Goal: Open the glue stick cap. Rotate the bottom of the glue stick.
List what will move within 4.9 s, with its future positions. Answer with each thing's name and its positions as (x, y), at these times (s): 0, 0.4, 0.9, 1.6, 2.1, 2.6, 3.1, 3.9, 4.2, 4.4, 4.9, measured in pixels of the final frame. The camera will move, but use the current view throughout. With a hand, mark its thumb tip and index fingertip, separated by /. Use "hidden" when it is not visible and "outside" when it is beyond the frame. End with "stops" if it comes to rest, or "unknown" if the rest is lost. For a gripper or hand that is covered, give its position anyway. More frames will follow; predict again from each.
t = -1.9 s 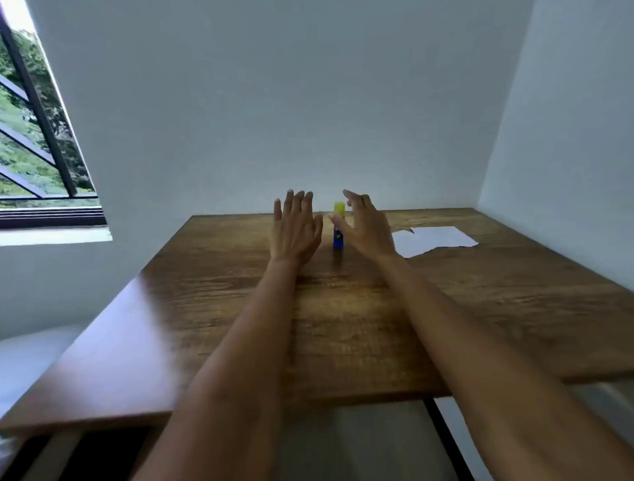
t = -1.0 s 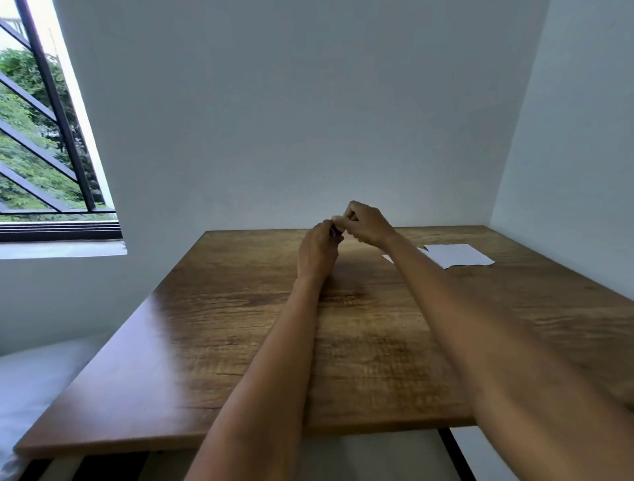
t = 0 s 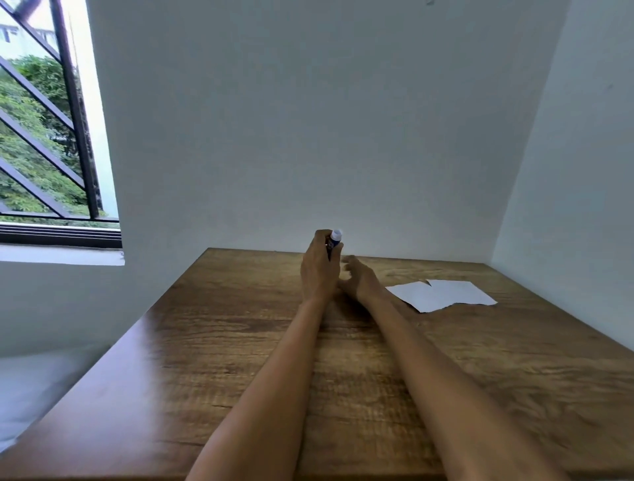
blue glue stick: (332, 244) (334, 220) (356, 225) (365, 220) (368, 224) (365, 225) (374, 228) (354, 225) (355, 225) (367, 232) (357, 228)
yellow glue stick cap: (349, 264) (341, 280) stops
left hand: (337, 243)/(333, 236) (340, 221)/(333, 211) (359, 220)/(358, 212) (369, 226)/(374, 215) (369, 228)/(377, 216) (368, 229)/(375, 219) (374, 231)/(381, 221) (356, 224)/(359, 214) (357, 225)/(358, 211) (369, 229)/(369, 216) (360, 226)/(359, 215)
right hand: (333, 277)/(341, 263) (337, 230)/(323, 235) (362, 225)/(341, 225) (370, 228)/(355, 220) (370, 230)/(354, 223) (372, 231)/(355, 227) (372, 229)/(353, 234) (364, 231)/(347, 235) (364, 231)/(346, 230) (372, 229)/(361, 254) (362, 231)/(339, 238)

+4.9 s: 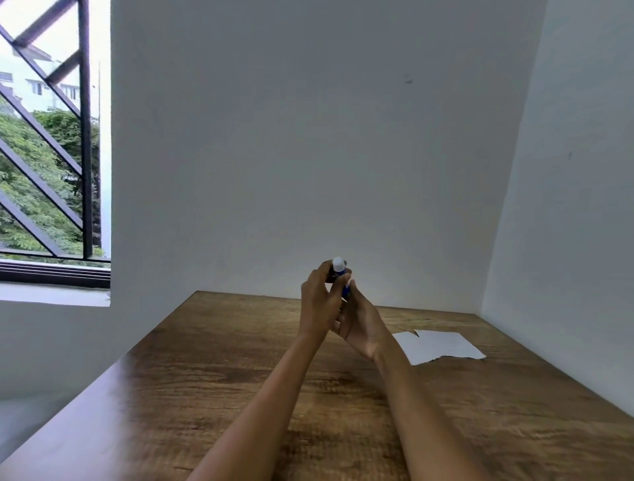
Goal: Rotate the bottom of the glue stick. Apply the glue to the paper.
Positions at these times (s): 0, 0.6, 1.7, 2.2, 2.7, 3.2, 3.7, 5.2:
blue glue stick: (341, 276) (343, 276) (335, 279) (344, 291) (355, 318) stops
white torn paper piece: (414, 347) (414, 347) (414, 347) (414, 347) (414, 347) (414, 347) (424, 354) (320, 361)
left hand: (343, 275)/(343, 263) (345, 272)/(344, 264) (337, 275)/(342, 267) (346, 289)/(346, 279) (348, 294)/(354, 306) (342, 285)/(346, 289) (409, 343)/(384, 329) (291, 350)/(291, 341)
right hand: (346, 279)/(324, 286) (352, 277)/(342, 305) (343, 283)/(327, 298) (336, 299)/(335, 296) (343, 331)/(354, 316) (371, 316)/(387, 305) (427, 344)/(441, 336) (334, 343)/(348, 349)

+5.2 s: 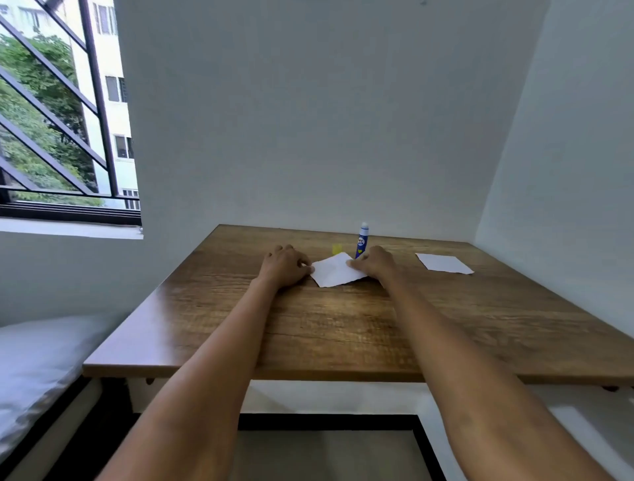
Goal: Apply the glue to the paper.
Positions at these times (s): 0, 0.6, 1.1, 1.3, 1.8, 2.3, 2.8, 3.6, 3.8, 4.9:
blue glue stick: (362, 242) (362, 243) (347, 231) (334, 241) (318, 242) (341, 243) (363, 234) (364, 239) (363, 244) (368, 244)
left hand: (311, 265)/(310, 260) (324, 271)/(317, 257) (299, 257)/(304, 252) (304, 262)/(310, 259) (304, 262)/(313, 261) (320, 274)/(310, 267) (322, 274)/(310, 267) (342, 265)/(344, 255) (343, 274)/(346, 268) (343, 260)/(339, 256)
right hand: (346, 260)/(357, 266) (353, 248)/(363, 245) (343, 224)/(349, 229) (330, 235)/(334, 239) (309, 236)/(321, 240) (334, 238)/(344, 243) (359, 226)/(368, 235) (358, 230)/(368, 237) (357, 235)/(368, 241) (362, 231)/(373, 245)

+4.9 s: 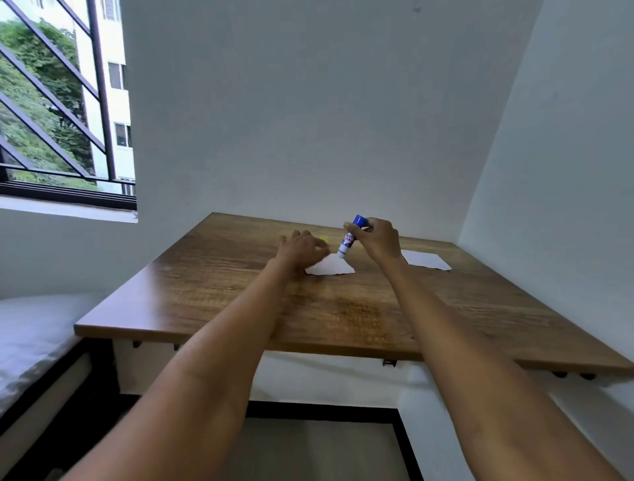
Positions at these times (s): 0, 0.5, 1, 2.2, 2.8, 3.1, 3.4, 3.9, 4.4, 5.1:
blue glue stick: (352, 235) (323, 249) (341, 252) (307, 233) (316, 244) (320, 252) (339, 235) (354, 225) stops
left hand: (327, 249)/(325, 247) (307, 269)/(308, 258) (308, 270)/(306, 259) (296, 256)/(296, 253) (299, 251)/(290, 245) (303, 260)/(290, 253) (307, 265)/(291, 256) (308, 238)/(315, 239) (351, 207)/(361, 224) (357, 213)/(359, 222)
right hand: (345, 222)/(356, 236) (315, 235)/(327, 243) (335, 239)/(344, 246) (302, 226)/(315, 232) (311, 232)/(322, 239) (315, 235)/(326, 241) (336, 218)/(344, 236) (350, 228)/(359, 223) (347, 234)/(353, 236) (356, 231)/(369, 229)

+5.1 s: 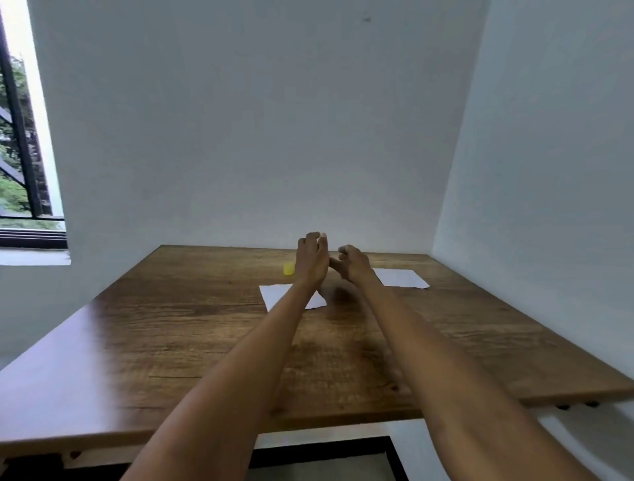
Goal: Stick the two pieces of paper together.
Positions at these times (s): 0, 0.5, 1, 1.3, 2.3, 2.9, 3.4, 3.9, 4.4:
white torn paper piece: (400, 278) (401, 278) (397, 258) (353, 263) (302, 282) (294, 262) (316, 271) (303, 284) (302, 285)
left hand: (321, 236)/(325, 245) (383, 282)/(377, 280) (382, 272)/(376, 261) (325, 260)/(320, 266) (296, 260)/(292, 260) (275, 263)/(269, 267) (277, 294)/(267, 283) stops
right hand: (323, 255)/(338, 251) (420, 274)/(432, 272) (413, 267)/(417, 279) (371, 272)/(376, 282) (307, 251)/(309, 247) (316, 268)/(318, 273) (336, 281)/(338, 282) (325, 291)/(327, 290) (322, 290)/(326, 289)

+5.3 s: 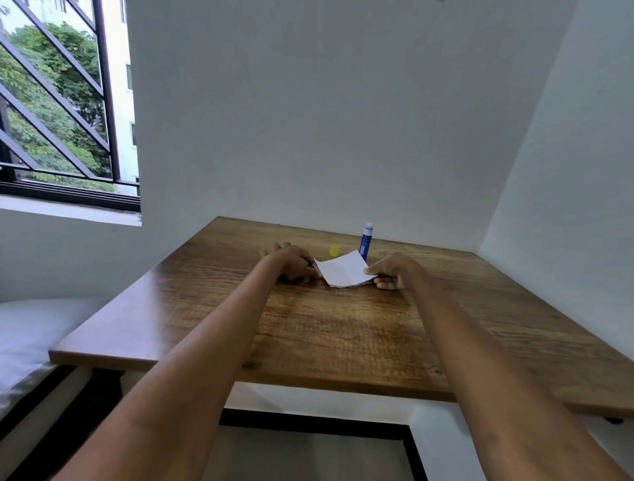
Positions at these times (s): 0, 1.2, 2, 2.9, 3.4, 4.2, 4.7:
white torn paper piece: (344, 286) (338, 252) hidden hidden hidden hidden hidden
white torn paper piece: (346, 270) (357, 252) (351, 252) (349, 253) (347, 254) (355, 247) (352, 246)
left hand: (321, 274)/(313, 263) (321, 248)/(318, 246) (323, 243)/(320, 243) (323, 241)/(323, 241) (323, 244)/(321, 242) (337, 249)/(332, 253) (329, 249)/(326, 252)
right hand: (363, 273)/(369, 271) (377, 256)/(376, 258) (373, 252)/(373, 253) (370, 254)/(372, 253) (370, 254)/(372, 254) (378, 250)/(377, 253) (371, 252)/(371, 257)

